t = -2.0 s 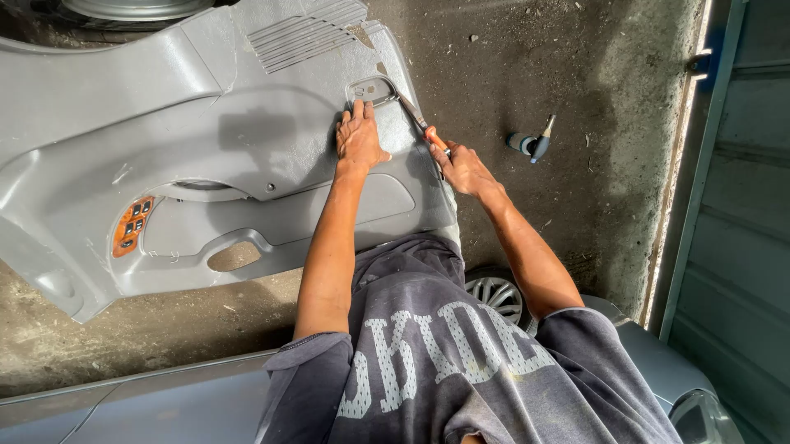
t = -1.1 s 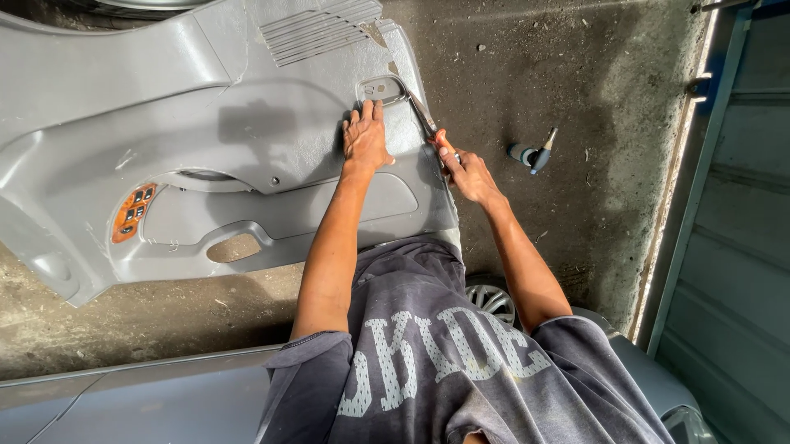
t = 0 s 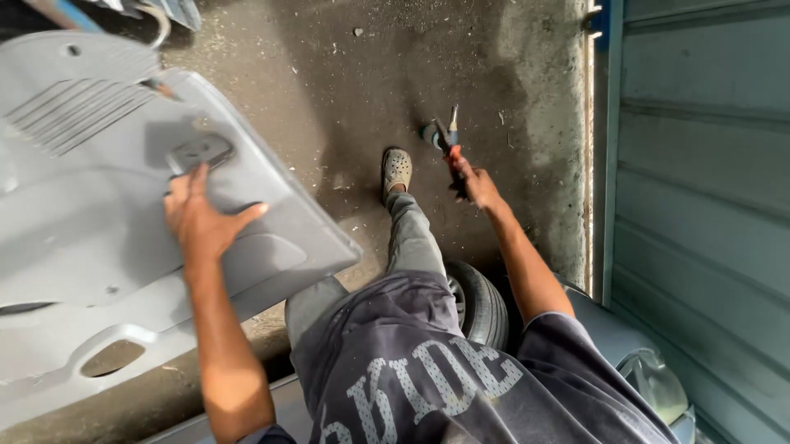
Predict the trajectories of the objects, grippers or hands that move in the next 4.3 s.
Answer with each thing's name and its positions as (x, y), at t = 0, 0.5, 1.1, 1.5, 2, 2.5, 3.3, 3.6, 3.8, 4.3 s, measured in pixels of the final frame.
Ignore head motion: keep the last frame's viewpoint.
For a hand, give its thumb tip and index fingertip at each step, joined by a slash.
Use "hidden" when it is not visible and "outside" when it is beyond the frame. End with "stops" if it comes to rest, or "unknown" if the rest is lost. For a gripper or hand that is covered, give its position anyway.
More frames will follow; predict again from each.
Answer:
orange-handled long-nose pliers: (453, 152) (470, 102) (472, 103) (470, 103) (467, 107) (468, 103) (466, 108) stops
left hand: (265, 210)/(200, 162) (260, 208)/(203, 171) (254, 211)/(195, 175) (253, 210)/(199, 173) (255, 211)/(200, 176) stops
right hand: (461, 157)/(452, 172) (467, 111)/(485, 104) (469, 109)/(486, 103) (468, 109)/(484, 107) (469, 115)/(483, 113) (471, 112)/(484, 108) (469, 114)/(480, 125) stops

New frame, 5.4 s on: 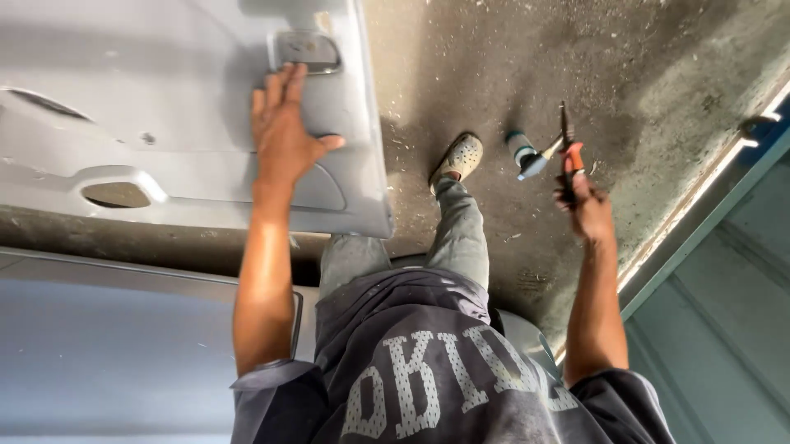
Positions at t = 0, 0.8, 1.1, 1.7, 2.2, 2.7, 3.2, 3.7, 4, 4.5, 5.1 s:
orange-handled long-nose pliers: (569, 153) (357, 179) (358, 175) (359, 175) (366, 169) (371, 165) (386, 159) (377, 166) (384, 166) (381, 166) (388, 163)
left hand: (341, 148)/(295, 65) (325, 170)/(292, 86) (329, 168)/(294, 85) (329, 165)/(295, 83) (330, 165)/(291, 81) (330, 165)/(296, 84) (324, 182)/(290, 88) (324, 182)/(297, 89) (328, 183)/(300, 87) (326, 181)/(300, 89) (324, 176)/(302, 91)
right hand: (581, 175)/(564, 178) (371, 229)/(361, 201) (370, 224)/(364, 197) (370, 222)/(366, 195) (374, 215)/(372, 203) (374, 211)/(388, 186) (388, 197)/(400, 197) (376, 202)/(395, 175) (389, 201)/(400, 170) (381, 194)/(398, 167) (392, 191)/(404, 167)

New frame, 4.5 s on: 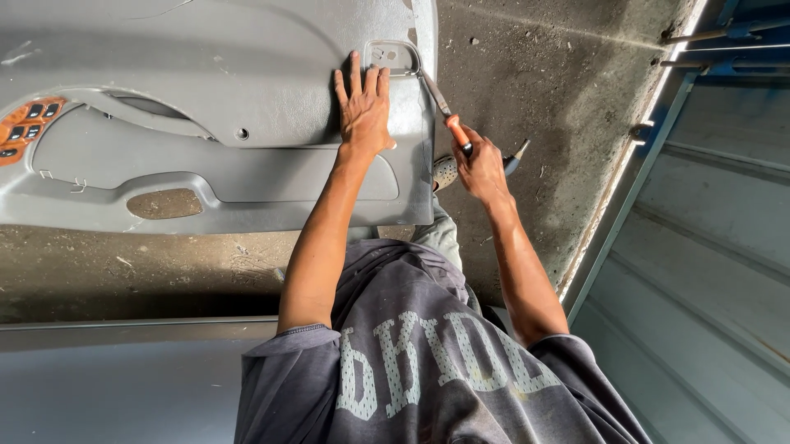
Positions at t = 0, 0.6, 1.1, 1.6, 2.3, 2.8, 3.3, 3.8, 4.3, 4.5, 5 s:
orange-handled long-nose pliers: (451, 121) (449, 123) (457, 119) (455, 117) (452, 114) (454, 111) (450, 109) (454, 116) (467, 145) (462, 144) (388, 160)
left hand: (391, 148)/(381, 68) (388, 145)/(382, 71) (390, 145)/(385, 69) (389, 142)/(384, 69) (385, 141)/(384, 71) (383, 141)/(381, 70) (381, 135)/(382, 70) (376, 134)/(379, 72) (384, 135)/(380, 68) (391, 125)/(370, 74) (289, 204)/(270, 197)
right hand: (454, 141)/(461, 122) (455, 144)/(459, 127) (460, 141)/(464, 121) (461, 143)/(464, 121) (458, 138)/(459, 113) (459, 137)/(459, 110) (458, 130)/(456, 106) (460, 139)/(461, 119) (465, 165)/(465, 158) (460, 164)/(457, 157) (391, 175)/(393, 177)

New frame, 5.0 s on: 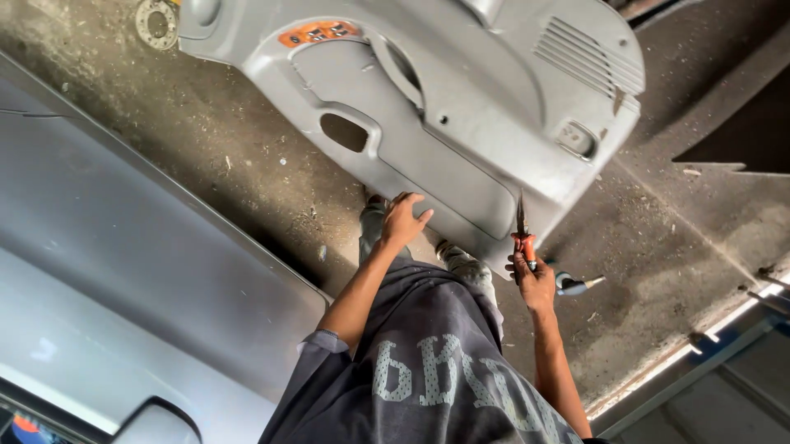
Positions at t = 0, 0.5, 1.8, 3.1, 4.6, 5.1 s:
orange-handled long-nose pliers: (523, 241) (446, 195) (433, 214) (421, 320) (558, 419) (619, 358)
small metal wire staple: hidden hidden (426, 141) (431, 255) (565, 358) (624, 316)
left hand: (431, 211)/(422, 196) (360, 117)/(351, 106) (415, 125)/(428, 117) (420, 256)/(434, 257) (555, 362)/(561, 357) (545, 309)/(538, 303)
right hand: (518, 252)/(514, 254) (442, 208)/(440, 212) (421, 235)/(425, 226) (406, 333)/(408, 324) (576, 443)/(548, 422) (632, 370)/(608, 357)

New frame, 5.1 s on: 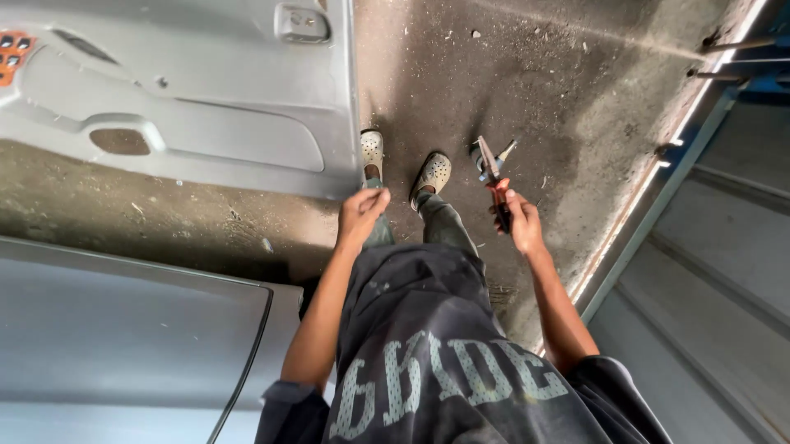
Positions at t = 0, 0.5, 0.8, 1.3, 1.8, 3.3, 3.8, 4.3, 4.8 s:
orange-handled long-nose pliers: (497, 185) (521, 130) (520, 121) stops
small metal wire staple: (476, 138) (509, 104) (507, 103) (504, 101) stops
left hand: (387, 195)/(386, 190) (403, 187)/(399, 186) (393, 192)/(389, 192) (391, 191)/(388, 192) (391, 193)/(388, 195) (484, 159)/(478, 161) (476, 161)/(469, 165) (471, 162)/(465, 165) (467, 163)/(461, 166)
right hand: (512, 190)/(491, 190) (523, 128)/(526, 141) (518, 118)/(526, 129) (518, 114)/(525, 124) (514, 109)/(524, 127) (515, 115)/(522, 136) stops

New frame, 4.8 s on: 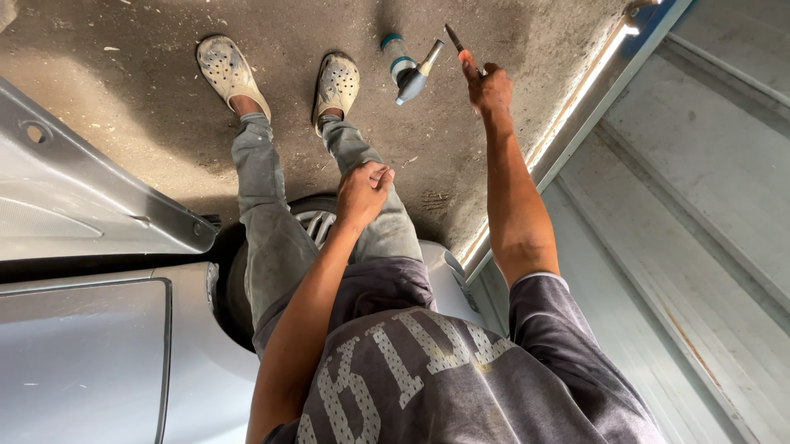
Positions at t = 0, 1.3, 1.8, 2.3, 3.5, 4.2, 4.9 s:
orange-handled long-nose pliers: (464, 57) (466, 54) (468, 56) (467, 57) (463, 60) (388, 190) (250, 238)
small metal wire staple: (442, 28) (443, 28) (445, 29) (444, 32) (436, 40) (368, 74) (188, 163)
left hand: (393, 171)/(386, 170) (387, 174)/(383, 173) (385, 174)/(381, 174) (381, 173)/(376, 172) (368, 182)/(362, 184) (372, 242)/(356, 210) (286, 313)/(259, 240)
right hand: (463, 57)/(479, 80) (463, 57)/(481, 84) (464, 61)/(482, 83) (465, 63)/(483, 85) (460, 60)/(483, 88) (406, 215)/(388, 188) (277, 263)/(254, 241)

